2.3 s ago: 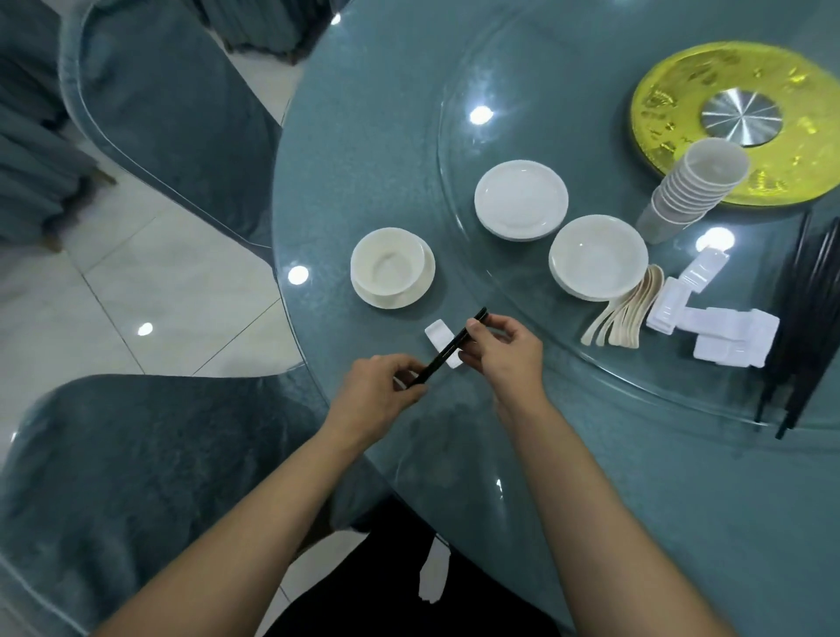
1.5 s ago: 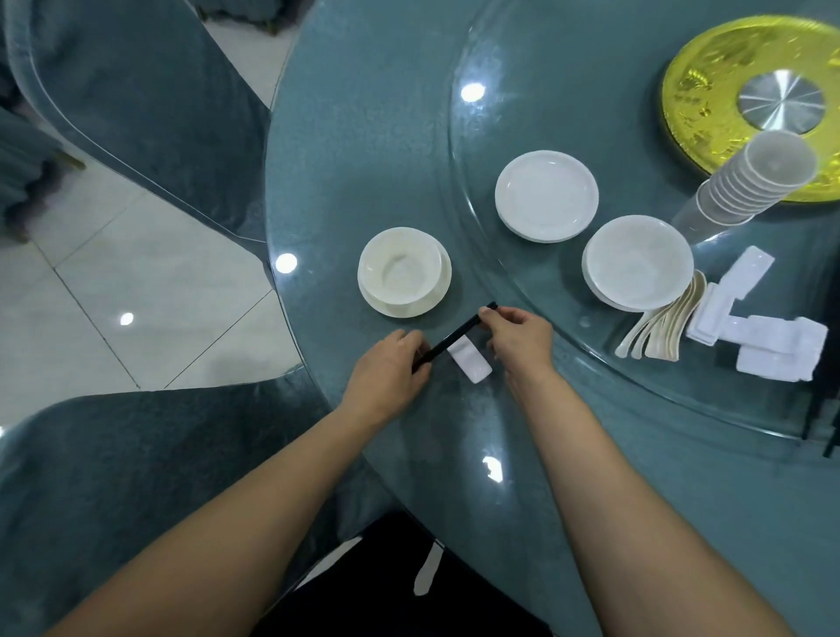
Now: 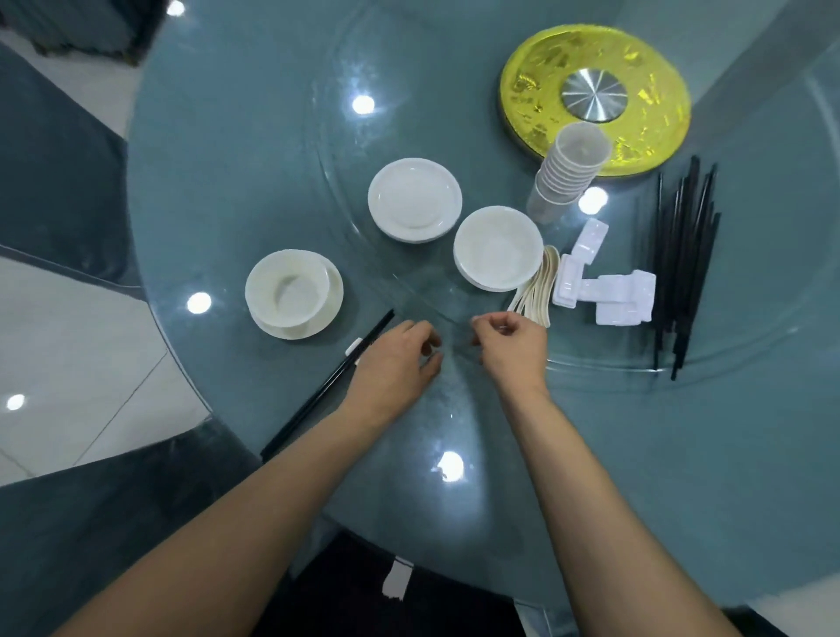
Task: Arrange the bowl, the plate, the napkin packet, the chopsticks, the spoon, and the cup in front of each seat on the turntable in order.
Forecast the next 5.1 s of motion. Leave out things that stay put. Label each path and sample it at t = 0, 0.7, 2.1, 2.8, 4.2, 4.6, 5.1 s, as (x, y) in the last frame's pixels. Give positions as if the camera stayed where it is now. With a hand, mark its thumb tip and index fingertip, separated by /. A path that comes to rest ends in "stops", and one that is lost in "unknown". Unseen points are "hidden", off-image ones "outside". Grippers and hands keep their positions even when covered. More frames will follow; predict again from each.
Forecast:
white soup spoon: (520, 294) (514, 304) (480, 324) (420, 355) (371, 379) hidden hidden
left hand: (444, 351)/(439, 344) (494, 348)/(495, 324) (459, 363)/(464, 360) (396, 396)/(400, 391) (348, 394)/(360, 381) (391, 369)/(403, 362) (468, 324)/(478, 319)
right hand: (475, 319)/(475, 327) (514, 320)/(512, 323) (469, 360)/(463, 370) (409, 382)/(408, 396) (374, 397)/(371, 409) (423, 376)/(421, 385) (506, 331)/(507, 342)

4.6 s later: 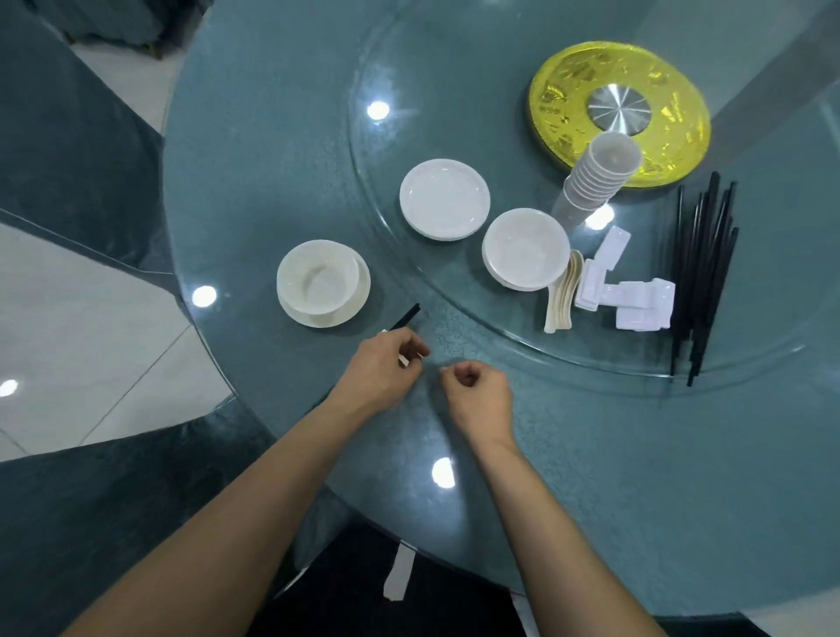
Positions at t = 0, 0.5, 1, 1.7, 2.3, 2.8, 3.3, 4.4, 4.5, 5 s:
small white cup: (613, 156) (613, 156) (613, 156) (613, 156) (614, 156) (618, 152) (636, 133) (488, 128) (454, 132) (348, 155)
left hand: (418, 360)/(430, 354) (497, 319)/(507, 315) (550, 248)/(559, 243) (610, 191)/(577, 141) (605, 181)/(601, 142) (612, 180)/(606, 140) (615, 180)/(601, 129) (489, 155)/(465, 114) (464, 149)/(431, 118) (340, 189)/(323, 151)
right hand: (448, 369)/(445, 378) (533, 329)/(534, 339) (599, 256)/(596, 264) (607, 168)/(648, 152) (586, 160)/(635, 139) (595, 155)/(635, 133) (608, 137)/(657, 114) (460, 137)/(508, 103) (446, 138)/(479, 113) (367, 147)/(361, 141)

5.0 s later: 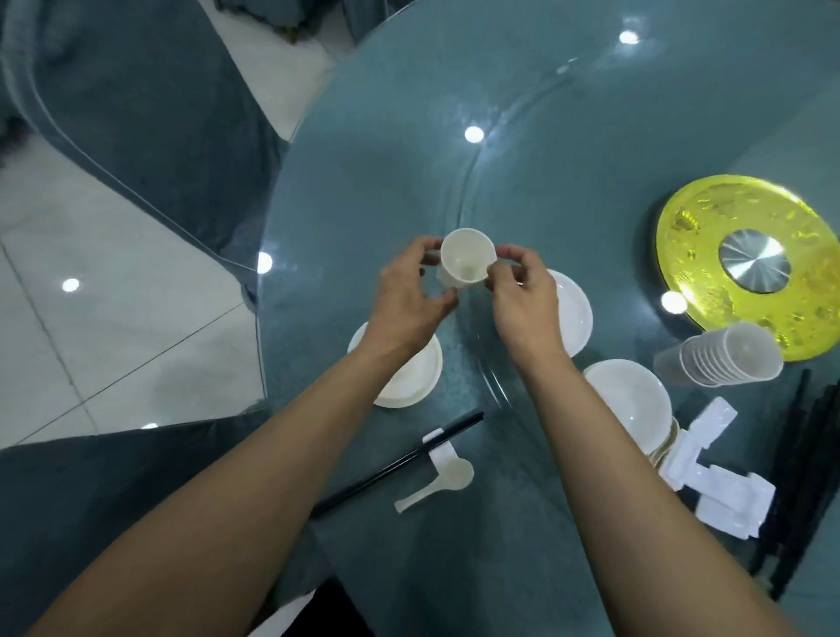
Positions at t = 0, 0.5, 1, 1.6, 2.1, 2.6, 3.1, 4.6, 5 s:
small white cup: (466, 257) (410, 256) (399, 265) stops
glass turntable with gold centre: (753, 260) (753, 260) (753, 260) (753, 260) (753, 260) (753, 260) (753, 260) (772, 271) (780, 276)
left hand: (448, 291)/(443, 250) (373, 285)/(391, 248) (367, 289)/(380, 259) (365, 289)/(368, 254) (396, 323)/(412, 299) (466, 395)/(488, 374) (502, 455)/(526, 419) (600, 582)/(623, 533) (638, 617)/(655, 559)
right hand: (491, 264)/(485, 252) (440, 260)/(428, 254) (422, 267)/(410, 265) (427, 277)/(427, 264) (474, 333)/(472, 316) (526, 412)/(525, 390) (531, 467)/(543, 436) (637, 593)/(675, 546) (682, 627)/(731, 580)

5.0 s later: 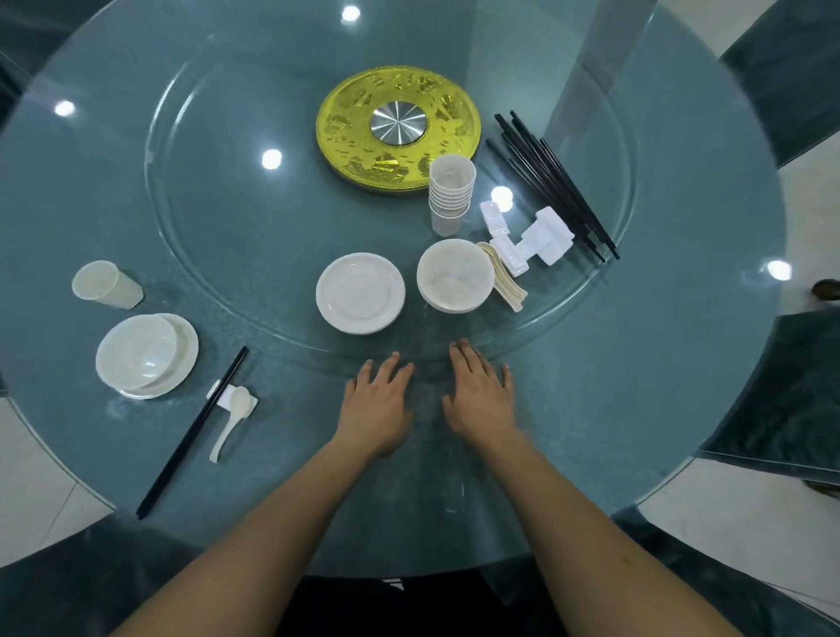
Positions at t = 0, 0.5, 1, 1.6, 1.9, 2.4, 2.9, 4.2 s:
left hand: (408, 403)/(409, 360) (427, 404)/(428, 362) (430, 398)/(433, 358) (432, 418)/(440, 378) (417, 465)/(434, 423) (482, 589)/(510, 536) outside outside
right hand: (446, 390)/(460, 337) (477, 383)/(492, 330) (491, 374)/(505, 328) (499, 412)/(519, 374) (505, 476)/(534, 435) (557, 625)/(599, 577) outside outside

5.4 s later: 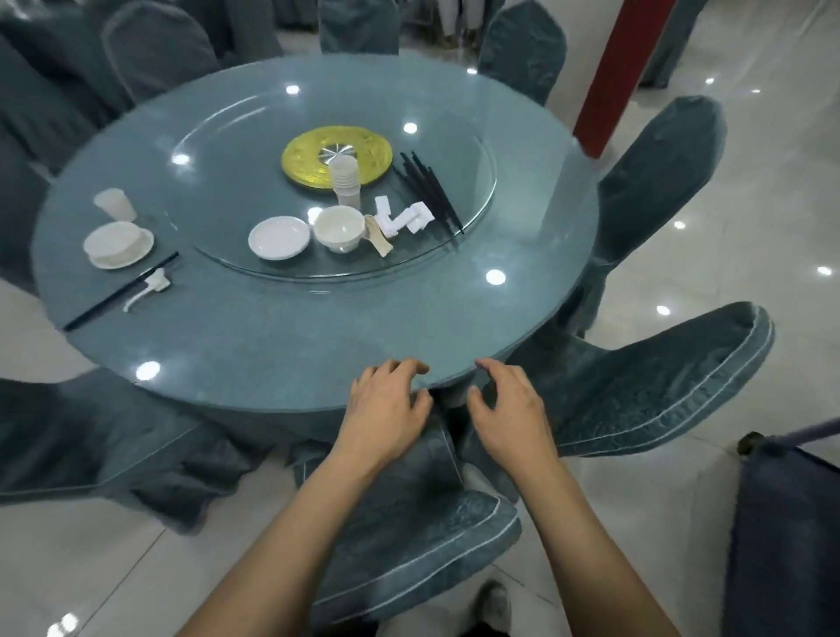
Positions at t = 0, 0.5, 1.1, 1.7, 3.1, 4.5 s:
left hand: (428, 387)/(428, 365) (481, 375)/(472, 356) (479, 348)/(469, 332) (542, 300)/(525, 288) (448, 258)/(436, 251) (335, 247)/(330, 246)
right hand: (475, 387)/(480, 360) (520, 363)/(515, 337) (522, 335)/(516, 311) (553, 291)/(541, 272) (474, 252)/(463, 239) (368, 230)/(360, 222)

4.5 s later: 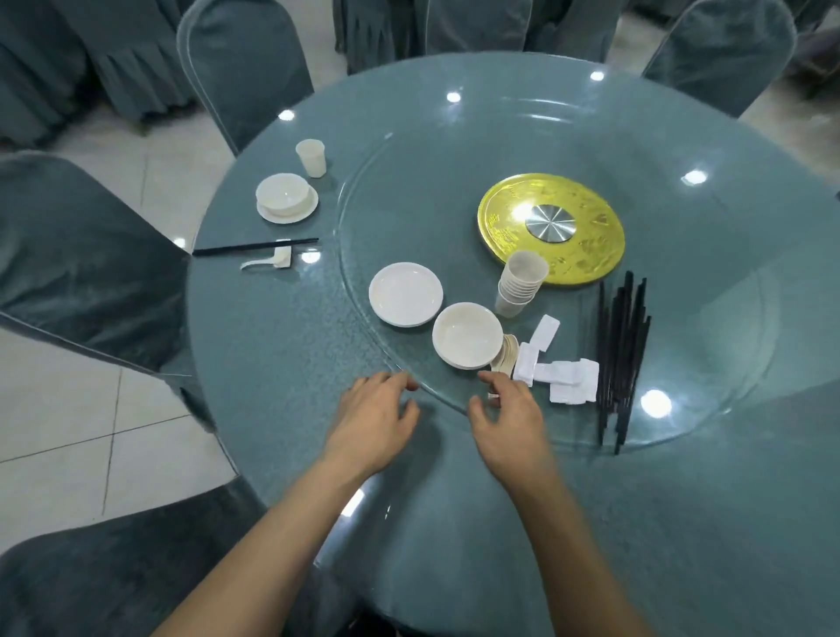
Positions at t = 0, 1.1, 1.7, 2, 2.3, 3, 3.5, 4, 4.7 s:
small white plate: (406, 293) (406, 293) (406, 293) (406, 293) (405, 294) (397, 295) (391, 305) (390, 321) (381, 355)
small white bowl: (467, 335) (467, 335) (467, 335) (467, 335) (467, 334) (471, 334) (479, 332) (460, 327) (387, 348)
left hand: (411, 399)/(414, 383) (407, 356)/(410, 350) (384, 316)/(377, 319) (382, 304)/(373, 315) (382, 306)/(373, 318) (371, 301)/(373, 318) (361, 317)/(368, 333) (357, 330)/(364, 344) (344, 360)/(348, 378)
right hand: (471, 400)/(474, 376) (496, 356)/(495, 344) (492, 345)/(497, 341) (489, 341)/(501, 346) (490, 340)/(502, 351) (499, 338)/(500, 354) (503, 338)/(501, 350) (486, 324)/(486, 336) (415, 336)/(419, 349)

